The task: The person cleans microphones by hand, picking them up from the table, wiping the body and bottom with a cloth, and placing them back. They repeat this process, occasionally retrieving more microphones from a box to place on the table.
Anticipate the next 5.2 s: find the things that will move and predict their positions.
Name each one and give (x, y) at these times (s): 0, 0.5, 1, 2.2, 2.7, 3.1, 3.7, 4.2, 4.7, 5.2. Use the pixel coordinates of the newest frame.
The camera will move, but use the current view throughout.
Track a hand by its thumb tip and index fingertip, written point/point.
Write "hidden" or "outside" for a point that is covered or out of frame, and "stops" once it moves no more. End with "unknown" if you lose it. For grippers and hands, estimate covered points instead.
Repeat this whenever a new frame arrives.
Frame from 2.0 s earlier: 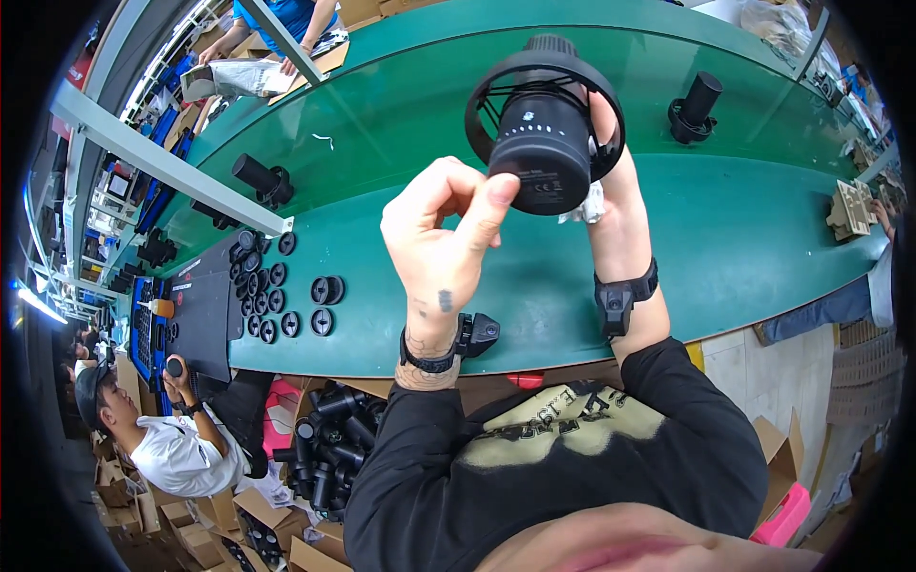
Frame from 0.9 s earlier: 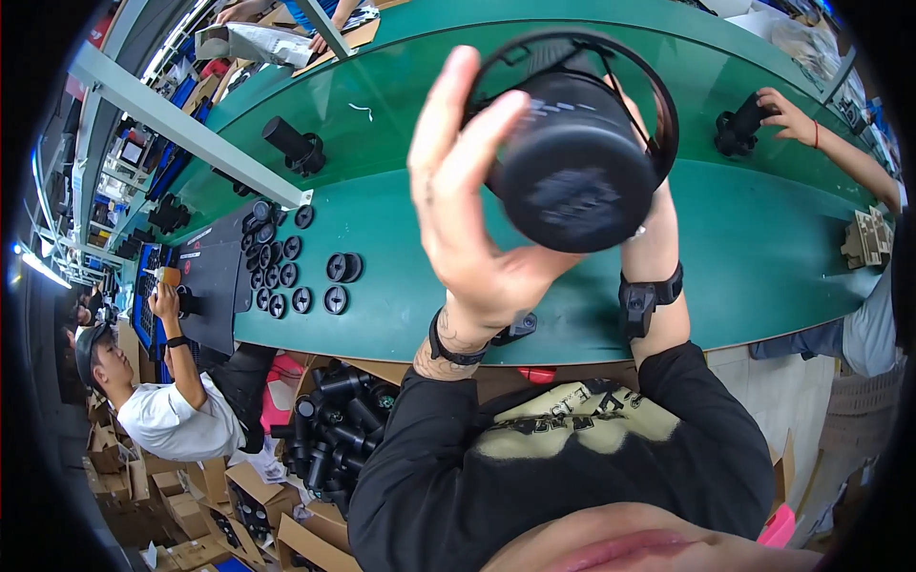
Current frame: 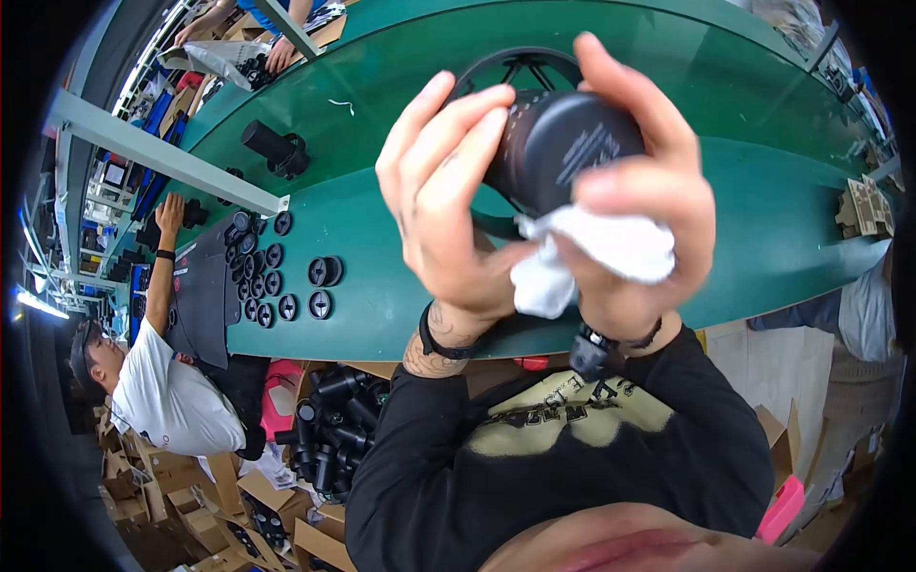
black microphone with ring mount: (551, 143) (548, 148) (521, 145) (510, 186) (578, 64) (594, 62) (610, 70) (564, 119) (487, 259) (526, 287)
white cloth: (590, 255) (695, 162) (639, 160) hidden hidden hidden hidden (608, 149) (595, 220) (570, 317)
left hand: (574, 186)/(492, 112) (588, 199)/(470, 106) (568, 199)/(435, 108) (520, 283)/(495, 250) (505, 274)/(520, 285) (355, 485)/(330, 492) (376, 470)/(377, 480) (301, 296)/(288, 303) (526, 341)/(494, 287) (460, 364)/(521, 388)
right hand: (571, 201)/(598, 139) (719, 110)/(730, 90) (621, 84)/(600, 113) (522, 131)/(489, 78) (568, 69)/(555, 32) (635, 29)/(598, 26) (640, 33)/(614, 12) (590, 67)/(558, 40) (467, 284)/(458, 189) (559, 277)/(523, 195)

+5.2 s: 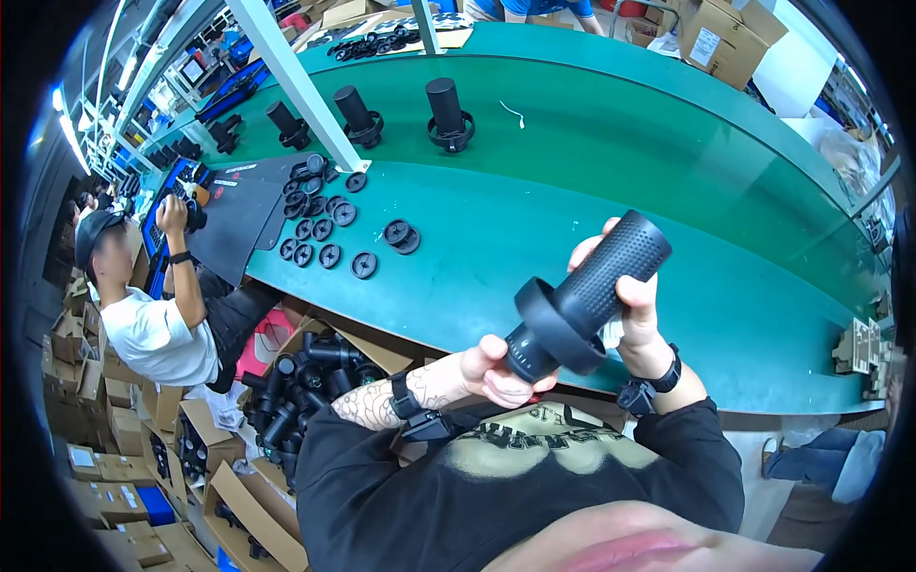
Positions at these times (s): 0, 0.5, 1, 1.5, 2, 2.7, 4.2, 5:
black microphone with ring mount: (584, 300) (728, 185) (725, 197) (694, 177) hidden hidden hidden hidden
black microphone with ring mount: (448, 116) (448, 116) (454, 121) (506, 170) (548, 225) (508, 199) (615, 170) (603, 175)
white cloth: (613, 332) (721, 205) (730, 223) (701, 208) (588, 266) (549, 203) (628, 254) (586, 262)
round black cap: hidden (385, 203) (374, 222) stops
left hand: (503, 350)/(540, 393) (403, 213)/(379, 191) (449, 160)/(443, 139) (521, 211)/(512, 193) (544, 326)/(472, 223) (328, 388)/(317, 396) (599, 220)/(565, 142) (383, 211)/(366, 199)
right hand: (620, 292)/(603, 230) (727, 169)/(753, 176) (732, 199)/(758, 201) (691, 169)/(717, 165) (577, 222)/(577, 186) (504, 172)/(526, 180) (671, 155)/(623, 137) (568, 218)/(587, 158)

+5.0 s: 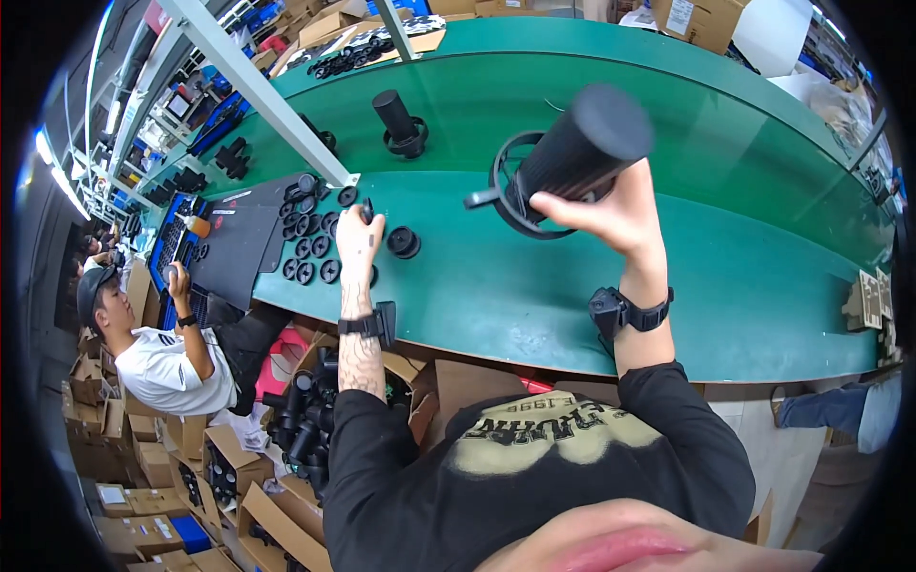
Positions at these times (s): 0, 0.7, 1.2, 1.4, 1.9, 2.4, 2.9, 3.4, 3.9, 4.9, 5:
black microphone with ring mount: (570, 157) (488, 199) (409, 283) (285, 367) (295, 394) hidden hidden hidden hidden hidden hidden
black microphone with ring mount: (399, 124) (399, 124) (399, 124) (399, 124) (399, 124) (399, 124) (449, 118) (485, 148) (548, 168) (622, 139) (642, 147)
white cloth: (567, 244) (535, 254) (465, 294) (478, 273) (497, 267) (508, 204) (488, 143) (531, 178) (584, 233) (669, 195) (682, 201)
round black cap: (365, 212) (355, 190) stops
left hand: (380, 217)/(362, 207) (496, 281)/(476, 250) (379, 338)/(374, 313) (288, 382)/(261, 377) (301, 401)/(288, 386) (310, 403)/(293, 399) (339, 380)/(329, 370) (455, 252)/(418, 215) (545, 216)/(502, 145) (615, 201)/(562, 172) (609, 165)/(586, 187)
right hand: (542, 204)/(557, 143) (531, 154)/(488, 162) (437, 262)/(432, 248) (459, 230)/(454, 236) (480, 226)/(476, 236) (469, 180)/(492, 143) (456, 128)/(474, 111) (506, 101)/(482, 115) (575, 124)/(528, 132) (697, 112)/(653, 116) (702, 103)/(656, 97)

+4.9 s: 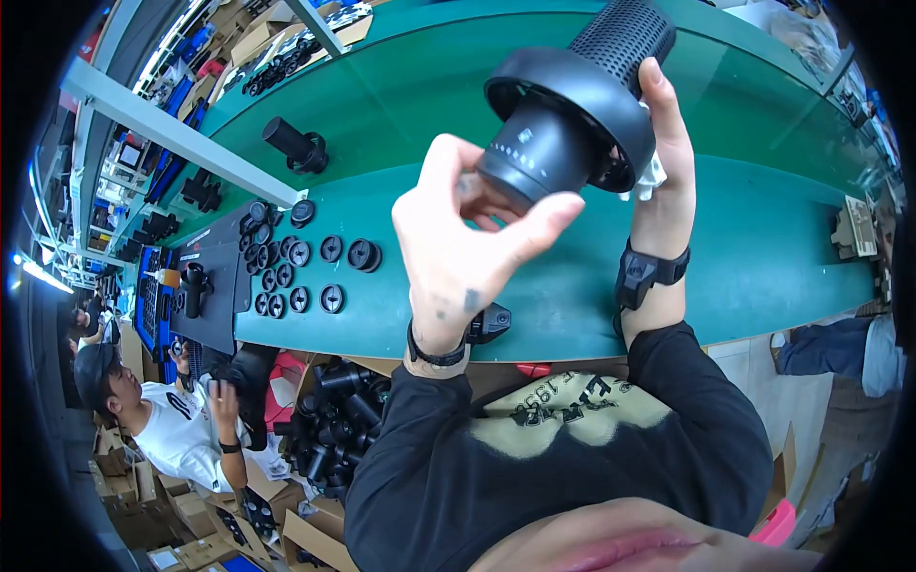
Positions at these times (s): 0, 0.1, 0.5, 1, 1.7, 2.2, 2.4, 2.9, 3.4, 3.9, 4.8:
black microphone with ring mount: (575, 107) (602, 110) (601, 105) (580, 123) (595, 66) (598, 80) (619, 92) stops
black microphone with ring mount: (295, 146) (295, 146) (295, 146) (295, 146) (295, 146) (295, 146) (295, 146) (337, 145) (441, 207) (479, 229) (428, 242)
white cloth: (648, 176) (662, 171) (653, 169) hidden hidden hidden (446, 126) (363, 158) (516, 199) (515, 194) (513, 186)
left hand: (578, 197)/(504, 170) (564, 149)/(541, 174) (500, 122)/(608, 223) (519, 107)/(560, 108) (520, 250)/(507, 222) (435, 262)/(425, 245) (424, 298)/(414, 286) (419, 303)/(415, 295) (429, 266)/(475, 249) (414, 294)/(562, 313) (380, 291)/(555, 233)
right hand: (672, 61)/(613, 74) (672, 47)/(611, 45) (668, 58)/(596, 50) (563, 166)/(590, 74) (568, 71)/(603, 56) (565, 44)/(589, 27) (391, 108)/(415, 50) (328, 158)/(341, 116) (427, 148)/(430, 148) (484, 114)/(430, 135) (458, 115)/(430, 151)

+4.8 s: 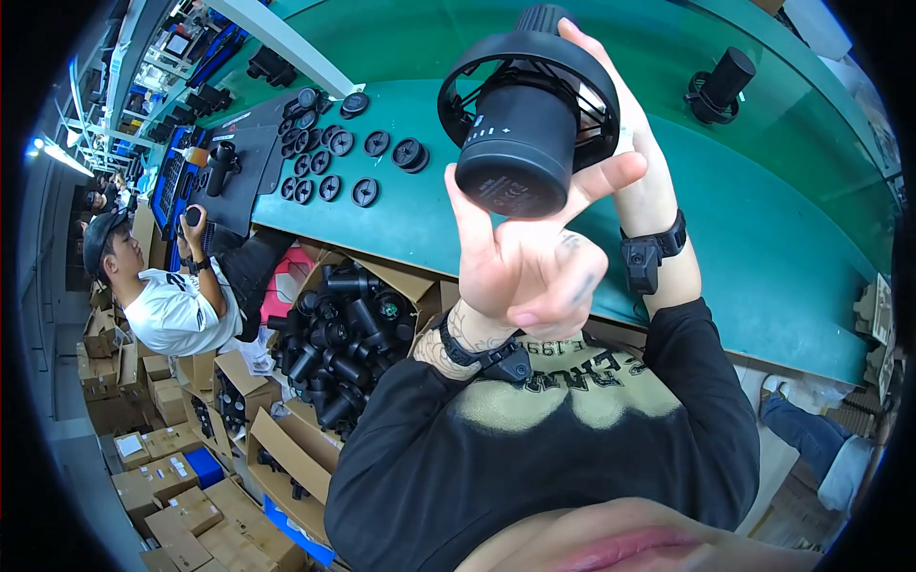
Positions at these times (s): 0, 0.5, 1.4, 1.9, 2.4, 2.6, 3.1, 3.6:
black microphone with ring mount: (527, 114) (545, 105) (639, 56) (648, 75) stops
white cloth: (598, 114) (609, 130) (642, 91) (589, 94) hidden hidden hidden hidden
left hand: (442, 169)/(643, 158) (479, 146)/(585, 157) (489, 205)/(490, 190) (515, 101)/(539, 109) (548, 98)/(538, 84) (547, 99)/(539, 87) (548, 97)/(540, 84) (537, 106)/(524, 103)
right hand: (563, 31)/(523, 57) (582, 58)/(527, 43) (633, 48)/(665, 34) (602, 56)/(593, 52) (544, 82)/(539, 76) (544, 84)/(537, 80) unknown

